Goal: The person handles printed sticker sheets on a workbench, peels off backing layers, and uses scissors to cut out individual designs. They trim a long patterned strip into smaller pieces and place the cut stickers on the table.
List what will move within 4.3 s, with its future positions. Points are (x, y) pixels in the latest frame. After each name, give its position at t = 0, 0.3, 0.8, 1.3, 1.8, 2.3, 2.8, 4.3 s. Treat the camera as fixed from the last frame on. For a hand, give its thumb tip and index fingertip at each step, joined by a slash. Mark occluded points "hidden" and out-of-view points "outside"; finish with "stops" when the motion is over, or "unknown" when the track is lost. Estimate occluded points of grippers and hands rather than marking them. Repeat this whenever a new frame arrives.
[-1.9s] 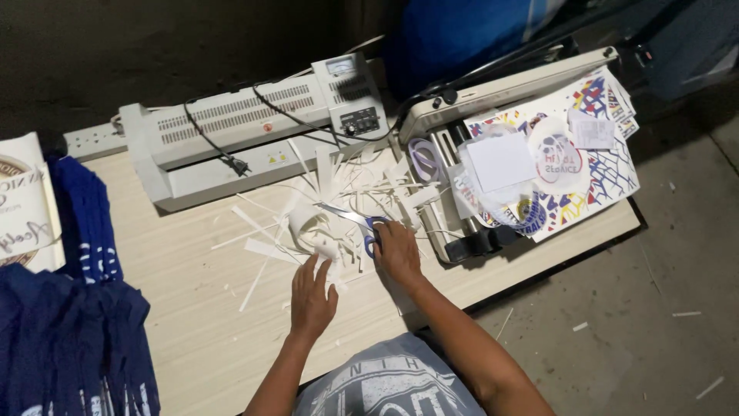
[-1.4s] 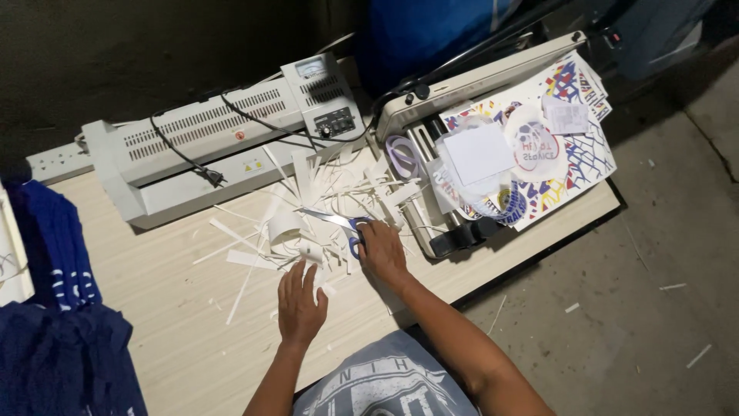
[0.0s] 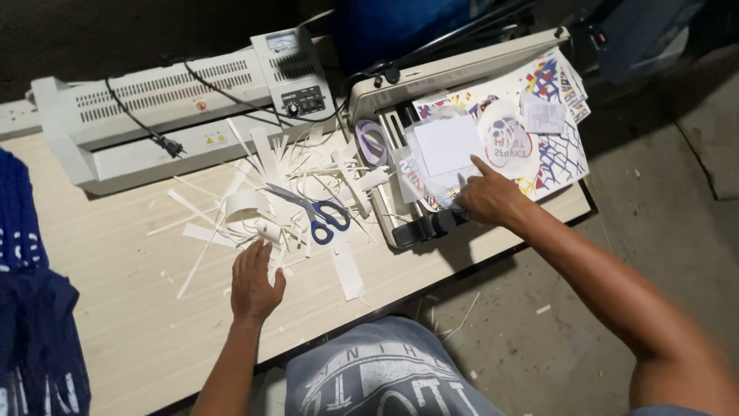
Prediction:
bunch of narrow lettered transfer strips: (447, 195) (448, 198) (439, 169) (338, 209) (355, 215) (340, 205) (342, 200) (284, 198)
left hand: (278, 270)/(267, 245) (278, 276)/(264, 248) (387, 255)/(380, 225) (344, 210)/(335, 192) (356, 208)/(366, 202) (337, 200)/(356, 195) (332, 192)/(357, 190) (249, 167)/(269, 156)
right hand: (472, 210)/(470, 205) (482, 208)/(476, 203) (471, 201)/(453, 184) (393, 241)/(376, 224) (360, 182)/(356, 176) (351, 175)/(348, 177) (349, 173)/(348, 181) (336, 239)/(332, 239)

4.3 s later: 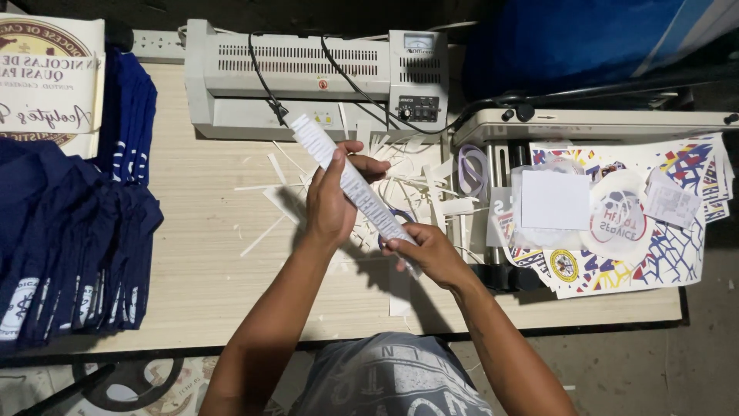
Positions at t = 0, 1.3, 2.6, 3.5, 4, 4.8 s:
bunch of narrow lettered transfer strips: (356, 190) (349, 186) (353, 64) (359, 68) stops
white square paper: (555, 200) (555, 200) (555, 200) (545, 185) (555, 190) (484, 234)
left hand: (335, 150)/(357, 144) (285, 139)/(277, 114) (299, 56)/(291, 48) (376, 215)/(370, 190) (374, 230)/(373, 211) (426, 242)/(427, 225)
right hand: (389, 244)/(384, 242) (414, 237)/(406, 217) (419, 67)/(416, 70) (498, 212)/(536, 176) (538, 195)/(544, 181) (506, 206)/(506, 197)

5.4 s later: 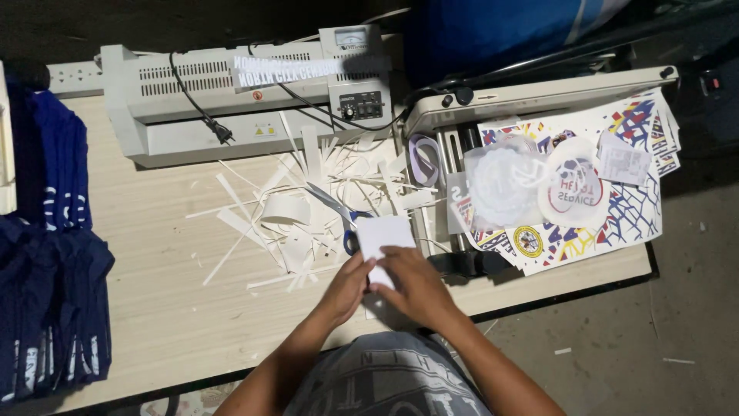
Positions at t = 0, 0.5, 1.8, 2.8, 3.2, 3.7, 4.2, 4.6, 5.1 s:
white square paper: (386, 245) (397, 260) (393, 258) (398, 271) stops
small translucent transfer with white logo: (527, 172) (527, 172) (522, 179) (381, 246) (388, 247) (420, 226) (406, 238) (405, 237) (385, 255)
small translucent transfer with white logo: hidden hidden hidden (493, 185) (490, 181) (446, 210) (409, 229) (406, 235) (385, 253)
left hand: (371, 258)/(382, 245) (380, 268)/(383, 259) (373, 273)/(371, 250) (375, 236)/(389, 232) (384, 238)/(399, 233) (405, 206)/(427, 210) (400, 229)/(411, 222) (391, 229)/(408, 225) (374, 227)/(398, 227)
right hand: (377, 284)/(380, 260) (397, 267)/(400, 251) (482, 202)/(510, 181) (452, 219)/(479, 191) (468, 199)/(501, 174) (474, 222)/(457, 197) (426, 229)/(434, 207) (428, 223)/(431, 213) (384, 279)/(376, 214)

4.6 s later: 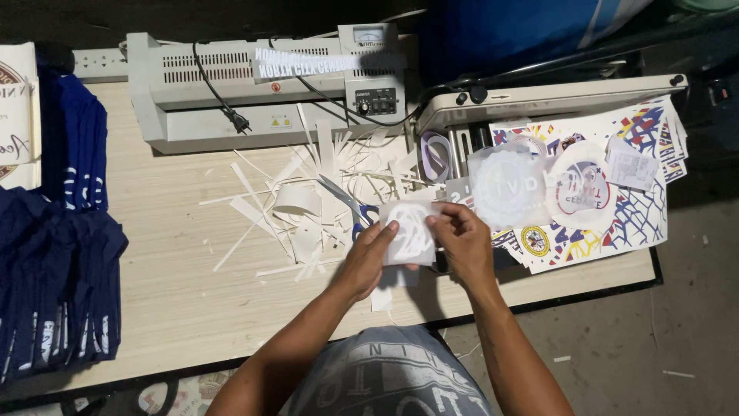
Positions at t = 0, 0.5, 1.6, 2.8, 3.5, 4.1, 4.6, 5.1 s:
small translucent transfer with white logo: (408, 233) (387, 250) (373, 115) (364, 65) stops
small translucent transfer with white logo: (409, 231) (387, 248) (373, 115) (364, 65) stops
translucent "david's salon" transfer sheet: (510, 192) (510, 192) (510, 192) (505, 192) (504, 203) (387, 248) (353, 250) (335, 182)
left hand: (394, 225)/(411, 222) (377, 222)/(401, 223) (347, 206)/(365, 195) (386, 238)/(399, 234) (387, 254)/(398, 246) (375, 254)/(373, 228) (310, 246)/(338, 225) (248, 188)/(254, 182)
right hand: (431, 221)/(434, 211) (385, 274)/(380, 208) (392, 127)/(397, 134) (457, 222)/(482, 196) (498, 215)/(511, 203) (408, 282)/(411, 250) (420, 240)/(410, 225) (426, 171)/(427, 169)

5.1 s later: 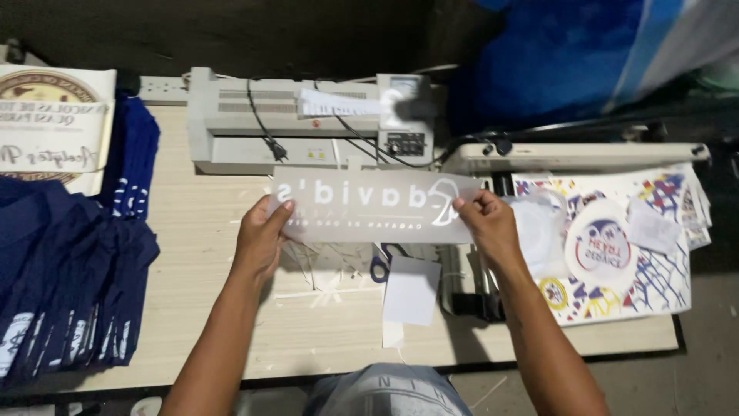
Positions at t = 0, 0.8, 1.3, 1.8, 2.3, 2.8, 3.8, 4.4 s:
translucent "david's salon" transfer sheet: (372, 206) (346, 105) (356, 114) stops
translucent square sheet with white round seal: (536, 233) (536, 233) (536, 233) (519, 225) (522, 229) (431, 256) (422, 254) (419, 270)
small round white transfer: hidden hidden hidden hidden hidden (539, 244) (441, 246) (419, 270)
left hand: (290, 204)/(295, 199) (270, 99)/(268, 98) (315, 205)/(320, 209) (388, 297)/(395, 291) (394, 292)/(399, 288) (388, 233)/(413, 241) (394, 253)/(416, 249) (389, 258)/(404, 255)
right hand: (456, 202)/(457, 201) (427, 107)/(431, 110) (423, 196)/(425, 191) (479, 244)/(510, 226) (528, 243)/(527, 239) (444, 294)/(436, 276) (436, 270)/(440, 261) (439, 266)/(434, 248)

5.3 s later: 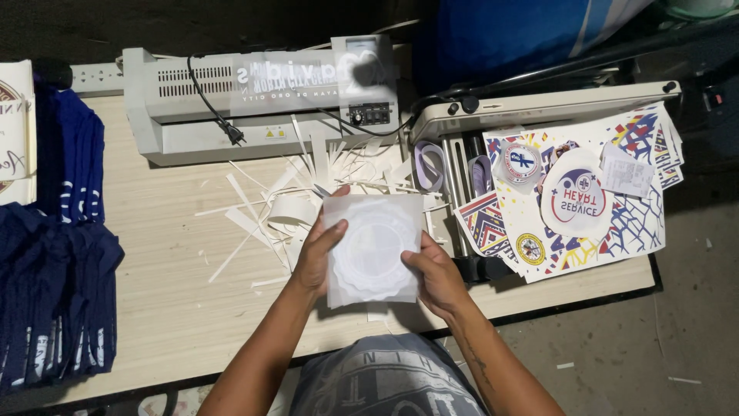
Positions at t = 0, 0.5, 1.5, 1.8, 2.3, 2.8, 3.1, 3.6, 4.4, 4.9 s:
translucent square sheet with white round seal: (373, 248) (385, 222) (363, 233) (354, 217) (346, 78) (345, 64) stops
small round white transfer: (373, 248) (385, 224) (364, 233) (354, 217) (346, 78) (345, 64) stops
round "Heart Service" printed cutout: (576, 194) (576, 194) (576, 194) (576, 194) (576, 194) (576, 194) (576, 194) (576, 182) (608, 179) (408, 216)
left hand: (344, 222)/(347, 189) (367, 256)/(354, 218) (337, 239)/(339, 223) (321, 229)/(325, 212) (330, 246)/(339, 233) (336, 247)/(345, 237) (341, 247)/(350, 241) (342, 247)/(353, 241) (350, 246)/(360, 240) (381, 222)/(388, 210)
right hand: (406, 251)/(396, 228) (435, 215)/(390, 206) (397, 237)/(389, 227) (392, 219)/(388, 209) (381, 88)/(381, 81) (378, 227)/(375, 220) (455, 223)/(455, 215) (523, 200)/(575, 183) (626, 208)/(633, 192) (452, 252)/(435, 236)

